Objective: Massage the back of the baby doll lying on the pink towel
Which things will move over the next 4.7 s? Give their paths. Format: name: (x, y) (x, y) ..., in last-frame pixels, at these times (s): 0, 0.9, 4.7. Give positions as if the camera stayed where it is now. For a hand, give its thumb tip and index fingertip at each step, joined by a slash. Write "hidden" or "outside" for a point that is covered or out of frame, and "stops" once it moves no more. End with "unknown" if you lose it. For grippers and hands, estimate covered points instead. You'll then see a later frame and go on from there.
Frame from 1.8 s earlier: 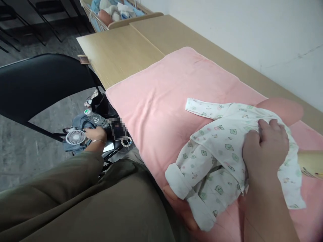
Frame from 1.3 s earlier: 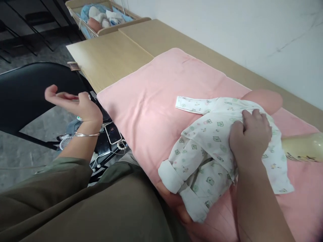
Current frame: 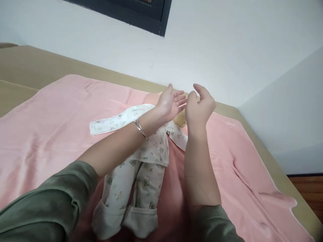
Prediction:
left hand: (171, 79)/(187, 92) (117, 66)/(139, 65) unknown
right hand: (192, 93)/(189, 84) (176, 101)/(176, 101) (127, 123)/(123, 106)

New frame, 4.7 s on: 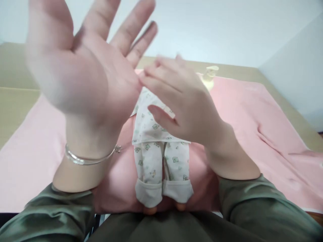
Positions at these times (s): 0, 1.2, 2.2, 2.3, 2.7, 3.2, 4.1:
right hand: (154, 100)/(140, 82) (159, 96)/(161, 84) (154, 104)/(154, 90) (159, 95)/(166, 87) (162, 91)/(168, 90) (163, 95)/(165, 93) (165, 91)/(167, 91)

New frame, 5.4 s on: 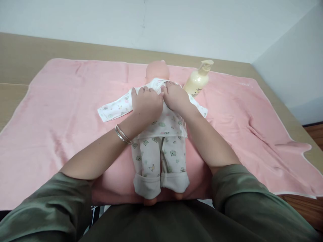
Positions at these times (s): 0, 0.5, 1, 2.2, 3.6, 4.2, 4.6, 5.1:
left hand: (160, 91)/(153, 93) (155, 85)/(155, 87) (155, 90)/(152, 93) (155, 92)/(151, 91) (157, 94)/(156, 85) (153, 88)/(151, 84) (153, 88)/(153, 84) (151, 88)/(155, 86)
right hand: (163, 84)/(165, 87) (162, 84)/(164, 87) (161, 92)/(163, 87) (158, 89)/(163, 82) (162, 88)/(165, 85) (159, 94)/(161, 82) (159, 92)/(161, 80) (158, 97)/(160, 85)

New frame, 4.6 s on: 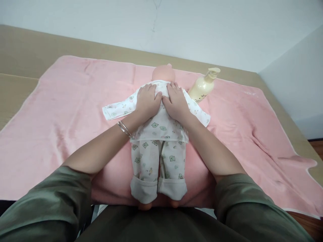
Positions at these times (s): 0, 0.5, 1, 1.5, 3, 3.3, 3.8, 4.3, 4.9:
left hand: (158, 91)/(158, 87) (156, 91)/(160, 88) (162, 96)/(164, 90) (160, 98)/(161, 93) (158, 91)/(159, 89) (161, 95)/(160, 86) (160, 90)/(162, 85) (157, 96)/(160, 98) (162, 98)/(164, 94)
right hand: (163, 95)/(166, 83) (162, 101)/(164, 88) (166, 93)/(169, 84) (166, 95)/(165, 86) (165, 94)/(166, 83) (164, 94)/(166, 83) (165, 99)/(161, 95) (164, 102)/(161, 92) (166, 95)/(166, 87)

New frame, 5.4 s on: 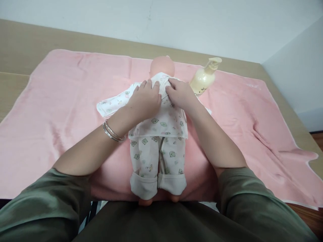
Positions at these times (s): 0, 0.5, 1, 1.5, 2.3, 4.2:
left hand: (159, 95)/(160, 87) (154, 86)/(157, 85) (155, 85)/(155, 79) (154, 79)/(155, 71) (140, 55)/(141, 53) (191, 49)/(212, 51)
right hand: (168, 84)/(164, 88) (162, 94)/(158, 92) (161, 89)/(160, 78) (153, 93)/(154, 79) (154, 93)/(151, 78) (210, 40)/(210, 36)

